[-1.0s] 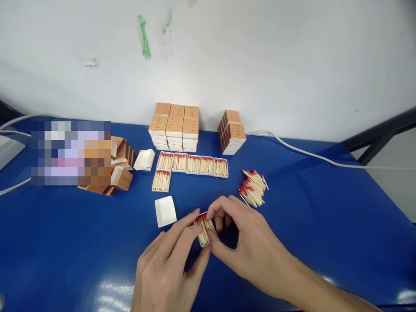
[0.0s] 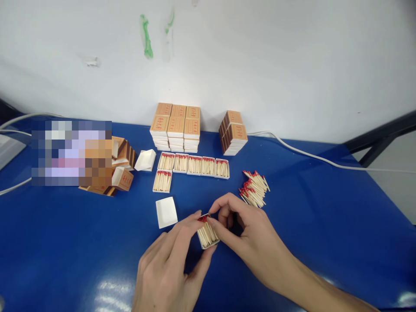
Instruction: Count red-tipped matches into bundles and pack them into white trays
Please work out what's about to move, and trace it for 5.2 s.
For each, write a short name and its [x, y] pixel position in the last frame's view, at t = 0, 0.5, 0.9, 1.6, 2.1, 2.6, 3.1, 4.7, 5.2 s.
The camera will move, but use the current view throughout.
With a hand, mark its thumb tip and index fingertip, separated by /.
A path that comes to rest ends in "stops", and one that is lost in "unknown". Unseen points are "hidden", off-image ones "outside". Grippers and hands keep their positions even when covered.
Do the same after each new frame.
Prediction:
white tray filled with matches: [207, 232] [208, 232] [205, 230] [188, 189] [184, 187] [179, 183] stops
empty white tray: [166, 211] [166, 211] [164, 212] [165, 219] [166, 218] [165, 219] [166, 220] hidden [215, 228]
left hand: [204, 237]/[204, 225] [205, 240]/[202, 220] [174, 242]/[182, 228] [163, 259]/[178, 245] [165, 258]/[178, 244] [166, 260]/[177, 246] [166, 261]/[178, 247] [269, 211]/[254, 209] [194, 235]/[229, 241]
right hand: [210, 218]/[209, 218] [210, 215]/[208, 211] [208, 248]/[199, 211] [187, 201]/[189, 183] [188, 197]/[188, 199] [185, 194]/[185, 194] [186, 196]/[184, 190] [250, 185]/[249, 175] [247, 188]/[242, 191]

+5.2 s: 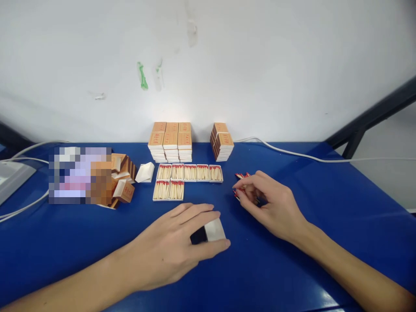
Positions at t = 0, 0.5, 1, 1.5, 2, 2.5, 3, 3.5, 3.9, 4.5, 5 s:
empty white tray: [214, 231] [213, 239] stops
small bundle of red-tipped matches: hidden hidden [232, 210] [231, 216] [231, 216] [232, 215] [229, 198] [226, 201] [225, 202] [223, 201] [222, 201]
left hand: [195, 240]/[228, 241] [201, 243]/[209, 241] [196, 243]/[206, 240] [193, 254]/[205, 244] [190, 255]/[204, 244] [201, 249]/[207, 241] [192, 258]/[205, 243] [188, 258]/[204, 245] [190, 262]/[204, 245] [194, 261]/[204, 244] [193, 255]/[205, 244]
right hand: [240, 189]/[235, 192] [247, 198]/[248, 209] [240, 208]/[240, 217] [245, 196]/[246, 205] [242, 200]/[248, 211] [232, 209]/[242, 216] [233, 198]/[242, 210] [236, 196]/[239, 207] [233, 195]/[236, 206] [227, 201]/[230, 208] [227, 202]/[232, 213]

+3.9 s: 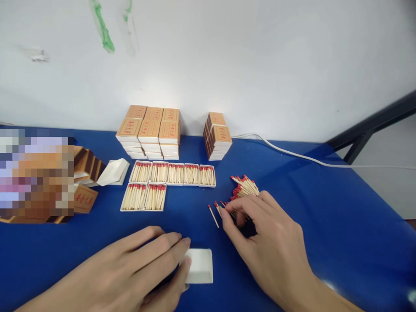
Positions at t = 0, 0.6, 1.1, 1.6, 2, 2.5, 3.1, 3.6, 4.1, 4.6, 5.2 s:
left hand: [165, 296]/[186, 269] [170, 296]/[186, 268] [168, 291]/[186, 269] [167, 289]/[187, 269] [170, 294]/[188, 270] [167, 290]/[188, 271] [166, 285]/[188, 271] [167, 293]/[188, 270] [168, 299]/[187, 270] [167, 290]/[188, 268] [173, 287]/[186, 268]
right hand: [225, 205]/[229, 218] [219, 213]/[222, 222] [218, 214]/[224, 229] [221, 215]/[226, 228] [235, 204]/[234, 211] [232, 207]/[234, 212] [231, 211]/[230, 215] [230, 211]/[230, 213] [240, 212]/[241, 223] [229, 206]/[236, 221] [242, 204]/[243, 214]

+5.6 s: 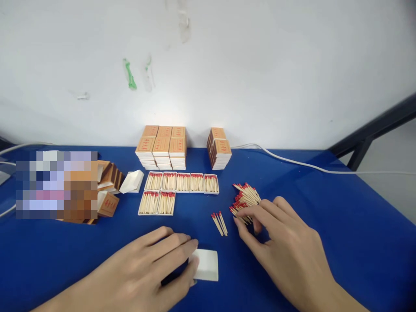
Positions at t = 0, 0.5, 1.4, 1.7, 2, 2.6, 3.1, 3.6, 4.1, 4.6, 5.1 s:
right hand: [240, 211]/[242, 221] [240, 211]/[242, 221] [241, 212]/[243, 218] [239, 212]/[243, 221] [240, 213]/[247, 222] [235, 215]/[240, 222] [231, 217]/[234, 224] [229, 210]/[235, 222] [231, 217]/[230, 222] [245, 209]/[246, 222] [242, 212]/[244, 227]

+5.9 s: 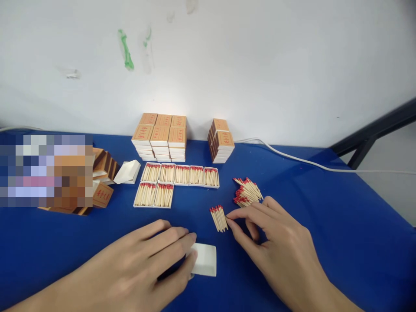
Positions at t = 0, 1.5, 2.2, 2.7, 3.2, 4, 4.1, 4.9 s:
right hand: [231, 217]/[230, 224] [224, 186]/[237, 194] [254, 176]/[262, 189] [242, 208]/[241, 213] [236, 209]/[239, 219] [230, 208]/[241, 223] [232, 206]/[241, 220] [230, 204]/[238, 219]

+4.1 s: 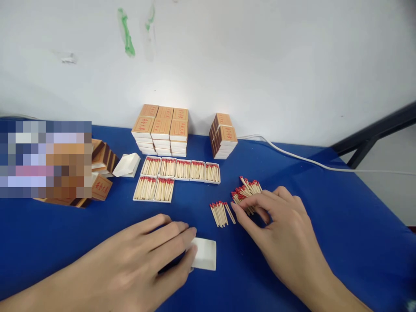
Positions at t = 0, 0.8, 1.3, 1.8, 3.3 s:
right hand: [234, 201]/[242, 216] [232, 200]/[239, 215] [230, 207]/[236, 223] [246, 201]/[244, 210] [236, 211]/[236, 218]

